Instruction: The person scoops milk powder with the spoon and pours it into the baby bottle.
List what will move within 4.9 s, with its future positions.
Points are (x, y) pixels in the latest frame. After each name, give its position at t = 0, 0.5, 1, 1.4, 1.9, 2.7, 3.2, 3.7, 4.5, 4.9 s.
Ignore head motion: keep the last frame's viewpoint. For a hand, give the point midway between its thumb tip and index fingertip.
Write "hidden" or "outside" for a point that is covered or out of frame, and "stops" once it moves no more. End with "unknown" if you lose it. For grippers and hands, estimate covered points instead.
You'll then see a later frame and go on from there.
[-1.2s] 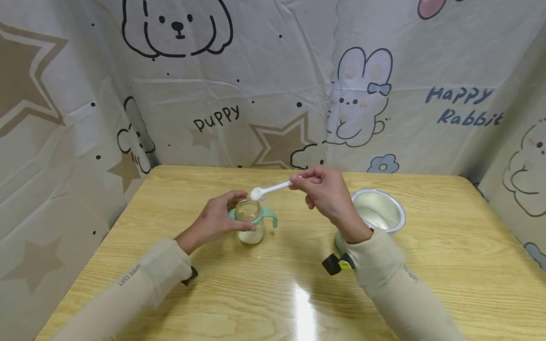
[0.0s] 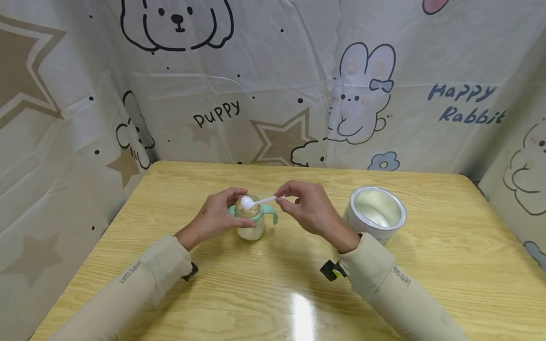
white plastic measuring spoon: (262, 201) (267, 196) (284, 188) (296, 186) (308, 185) (324, 184) (333, 185) (343, 185) (360, 185) (372, 186)
left hand: (252, 207) (253, 206) (259, 198) (266, 195) (273, 195) (284, 193) (293, 194) (302, 194) (318, 194) (326, 197)
right hand: (276, 199) (285, 192) (303, 181) (315, 178) (327, 177) (344, 176) (353, 176) (362, 177) (381, 177) (392, 176)

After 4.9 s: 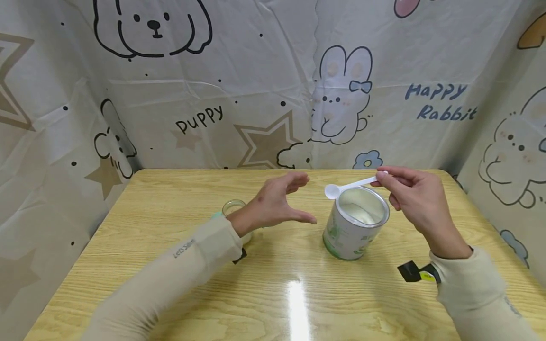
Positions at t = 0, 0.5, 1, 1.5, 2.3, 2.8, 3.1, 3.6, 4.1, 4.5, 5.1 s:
white plastic measuring spoon: (354, 185) (368, 185) (371, 194) (364, 204) (361, 208) (370, 198) (375, 200) (377, 195) (375, 188) (370, 185) (360, 180)
left hand: (311, 198) (323, 204) (333, 205) (343, 209) (343, 208) (343, 209) (343, 208) (341, 208) (333, 204) (326, 204) (311, 200)
right hand: (373, 174) (388, 172) (386, 176) (374, 197) (362, 200) (386, 185) (394, 187) (396, 184) (395, 178) (391, 175) (380, 170)

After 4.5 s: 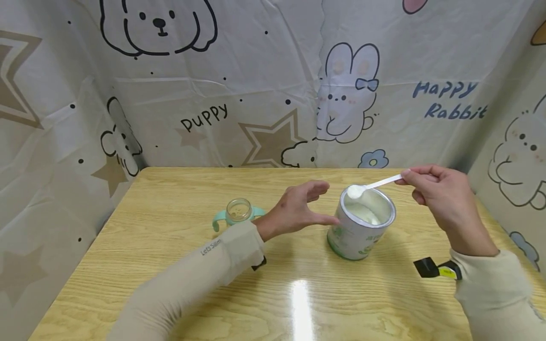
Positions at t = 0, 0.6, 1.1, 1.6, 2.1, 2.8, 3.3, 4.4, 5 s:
white plastic measuring spoon: (376, 185) (365, 180) (353, 179) (337, 178) (323, 178) (303, 178) (283, 182) (251, 203) (251, 203)
left hand: (331, 203) (316, 199) (302, 195) (286, 193) (273, 195) (253, 198) (244, 205) (241, 210) (241, 210)
right hand: (398, 175) (387, 170) (375, 169) (358, 167) (344, 166) (323, 166) (304, 170) (263, 195) (264, 202)

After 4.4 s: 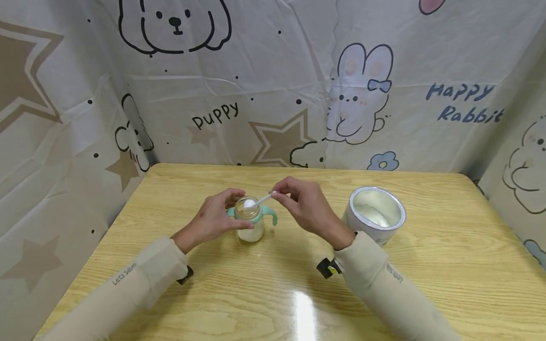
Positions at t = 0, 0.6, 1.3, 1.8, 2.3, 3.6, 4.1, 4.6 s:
white plastic measuring spoon: (260, 201) (261, 201) (264, 197) (282, 189) (304, 184) (364, 185) (380, 186) (390, 191)
left hand: (250, 208) (250, 208) (251, 209) (258, 200) (268, 196) (312, 200) (325, 202) (338, 205)
right hand: (272, 193) (274, 201) (279, 194) (302, 181) (326, 176) (388, 178) (404, 178) (411, 182)

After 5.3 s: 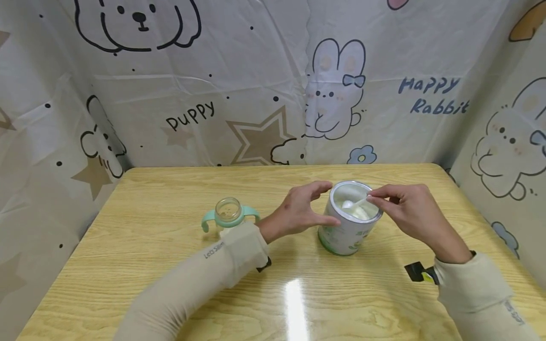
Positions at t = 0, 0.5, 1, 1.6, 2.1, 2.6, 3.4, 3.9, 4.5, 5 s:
white plastic measuring spoon: (358, 203) (357, 209) (360, 199) (368, 197) (367, 197) (368, 192) (363, 181) (350, 177) (325, 175) (305, 175)
left hand: (335, 203) (338, 203) (337, 204) (338, 205) (338, 204) (332, 202) (309, 197) (292, 196) (274, 193) (261, 195)
right hand: (365, 199) (355, 203) (376, 184) (386, 184) (386, 183) (386, 179) (383, 168) (370, 163) (345, 162) (325, 163)

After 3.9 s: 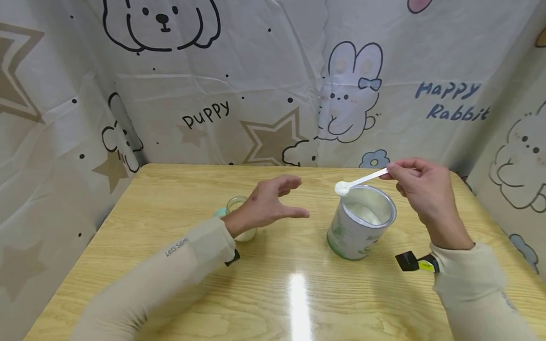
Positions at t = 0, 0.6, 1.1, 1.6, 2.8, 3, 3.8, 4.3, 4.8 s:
white plastic measuring spoon: (363, 180) (338, 178) (317, 177) (298, 178) (257, 191) (251, 199) (250, 205) (264, 189) (290, 185)
left hand: (304, 197) (286, 193) (273, 195) (256, 196) (245, 208) stops
right hand: (384, 167) (358, 165) (338, 165) (320, 167) (275, 180) (265, 190) (265, 202) (286, 182) (314, 175)

